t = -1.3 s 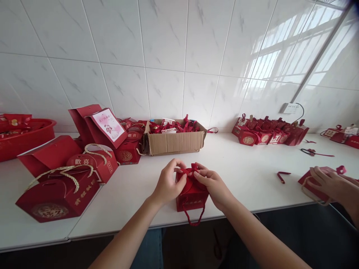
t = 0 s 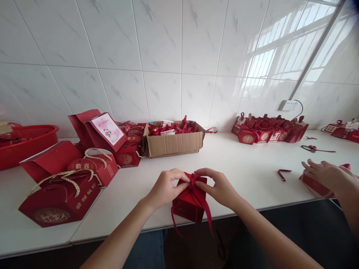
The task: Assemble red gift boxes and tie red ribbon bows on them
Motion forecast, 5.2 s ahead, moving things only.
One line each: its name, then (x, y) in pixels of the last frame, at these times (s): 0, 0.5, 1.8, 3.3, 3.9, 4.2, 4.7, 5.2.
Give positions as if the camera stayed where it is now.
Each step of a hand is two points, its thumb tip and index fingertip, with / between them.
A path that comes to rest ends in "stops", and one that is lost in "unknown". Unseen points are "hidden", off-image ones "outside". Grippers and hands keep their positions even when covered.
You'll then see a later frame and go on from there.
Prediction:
red gift box with red cord handle: (190, 201) (189, 202) (188, 199) (191, 202) (189, 200) (201, 179) (218, 140) (218, 140)
red satin ribbon: (192, 181) (192, 183) (189, 193) (194, 185) (192, 188) (200, 172) (217, 133) (217, 133)
left hand: (188, 183)/(191, 185) (188, 182)/(192, 184) (184, 176)/(188, 183) (195, 185)/(179, 190) (169, 169)/(174, 173) (173, 181)/(174, 178) (176, 196)/(174, 187) (175, 196)/(174, 186)
right hand: (197, 182)/(194, 176) (196, 177)/(192, 171) (203, 186)/(188, 191) (205, 173)/(217, 172) (198, 229)/(217, 176) (202, 190)/(221, 164) (187, 141)/(188, 135) (177, 132)/(180, 133)

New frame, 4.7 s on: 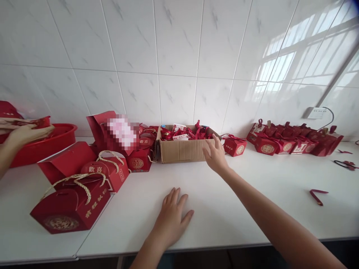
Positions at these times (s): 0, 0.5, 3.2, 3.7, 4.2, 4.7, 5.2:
red gift box with gold rope handle: (70, 206) (70, 206) (65, 215) (88, 232) (181, 213) (183, 213) (185, 216)
red satin ribbon: hidden hidden hidden hidden (269, 254) (230, 214) (229, 212)
left hand: (192, 211)/(188, 198) (190, 211)/(187, 197) (79, 205)/(21, 203) (94, 240)/(56, 210) (181, 238)/(167, 185) (175, 232)/(163, 194) (174, 222)/(172, 195)
right hand: (204, 148)/(204, 141) (192, 137)/(194, 137) unknown

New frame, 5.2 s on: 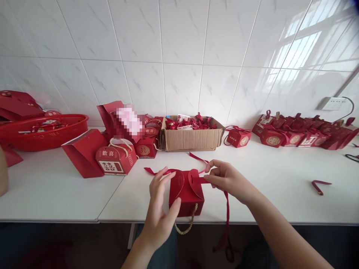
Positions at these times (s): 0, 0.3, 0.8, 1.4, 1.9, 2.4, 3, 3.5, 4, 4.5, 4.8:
red satin ribbon: (224, 191) (218, 190) (199, 184) (235, 164) (201, 195) (188, 189) (172, 179) (194, 176) (197, 176) (200, 173) (202, 164)
left hand: (176, 197)/(175, 175) (183, 185)/(188, 173) (184, 170)/(189, 168) (175, 183)/(174, 179) (164, 178)/(164, 172) (162, 177)/(167, 170) (137, 188)/(137, 186) (152, 174)/(157, 167) (181, 181)/(179, 172) (166, 149)/(173, 145) (173, 130)/(182, 132)
right hand: (203, 176)/(207, 176) (196, 175)/(199, 174) (192, 169)/(188, 169) (274, 119)/(265, 130) (179, 178)/(184, 187) (172, 173)/(174, 180) (207, 211)/(201, 216) (219, 175)/(213, 175) (227, 153)/(223, 156) (225, 146)/(221, 146) (215, 132)/(209, 135)

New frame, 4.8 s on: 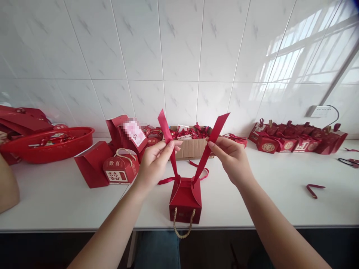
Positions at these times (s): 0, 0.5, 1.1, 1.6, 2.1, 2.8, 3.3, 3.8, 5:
red satin ribbon: (200, 169) (198, 158) (187, 148) (187, 148) (185, 187) (185, 185) (186, 186) (188, 189) (196, 180)
left hand: (175, 142)/(182, 143) (182, 139)/(193, 145) (183, 145)/(182, 159) (177, 150)/(180, 155) unknown
right hand: (210, 142)/(205, 144) (202, 132)/(199, 142) (192, 144)/(189, 153) (201, 149)/(193, 146) (237, 193)/(231, 190) (195, 181)/(204, 195) (201, 181)/(206, 193) (199, 185)/(213, 197) (203, 179)/(211, 188)

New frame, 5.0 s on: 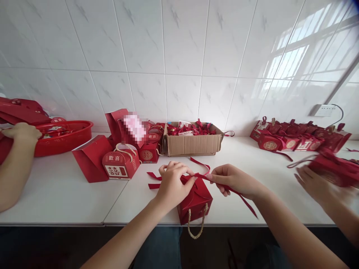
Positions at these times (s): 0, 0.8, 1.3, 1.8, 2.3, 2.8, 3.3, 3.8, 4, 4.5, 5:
red gift box with gold rope handle: (194, 200) (195, 200) (194, 200) (194, 202) (192, 203) (190, 200) (190, 198) (191, 202) (195, 198) (196, 179) (198, 170)
red satin ribbon: (199, 176) (196, 177) (189, 179) (185, 177) (190, 174) (190, 177) (189, 178) (192, 180) (194, 178) (198, 162) (196, 161)
left hand: (194, 176)/(193, 180) (188, 175)/(189, 176) (181, 177)/(178, 177) (179, 175)/(181, 176) (187, 167)/(182, 168) (188, 181)/(186, 174) (186, 179)/(187, 180) (189, 178)/(189, 180) (191, 175)/(189, 171) (198, 162)/(196, 163) (196, 159)/(194, 161)
right hand: (206, 176)/(214, 185) (199, 174)/(203, 179) (192, 176)/(193, 182) (189, 177)/(186, 182) (188, 180)/(192, 187) (190, 177)/(199, 176) (191, 179)/(187, 179) (192, 182)/(192, 188) (197, 179)/(194, 183) (199, 162)/(194, 164) (198, 155)/(195, 156)

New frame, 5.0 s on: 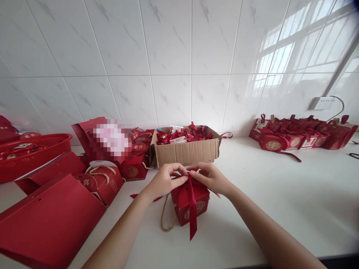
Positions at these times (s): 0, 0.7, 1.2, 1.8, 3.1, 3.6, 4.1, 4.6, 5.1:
red gift box with gold rope handle: (190, 200) (191, 199) (192, 198) (190, 198) (191, 201) (193, 204) (194, 206) stops
red satin ribbon: (190, 179) (187, 182) (188, 184) (188, 186) (186, 188) (191, 187) (194, 188) stops
left hand: (189, 177)/(188, 178) (183, 180)/(183, 182) (188, 185)/(184, 188) (188, 183)/(188, 184) (186, 179)/(182, 189) (193, 185)/(177, 187) (195, 189)/(176, 187) (198, 189)/(178, 188) (193, 184)/(180, 188)
right hand: (192, 171)/(188, 171) (196, 175)/(197, 180) (195, 179)/(200, 182) (197, 178)/(200, 183) (199, 183)/(203, 187) (197, 179)/(203, 185) (198, 173)/(209, 184) (199, 170)/(214, 183) (198, 176)/(209, 186)

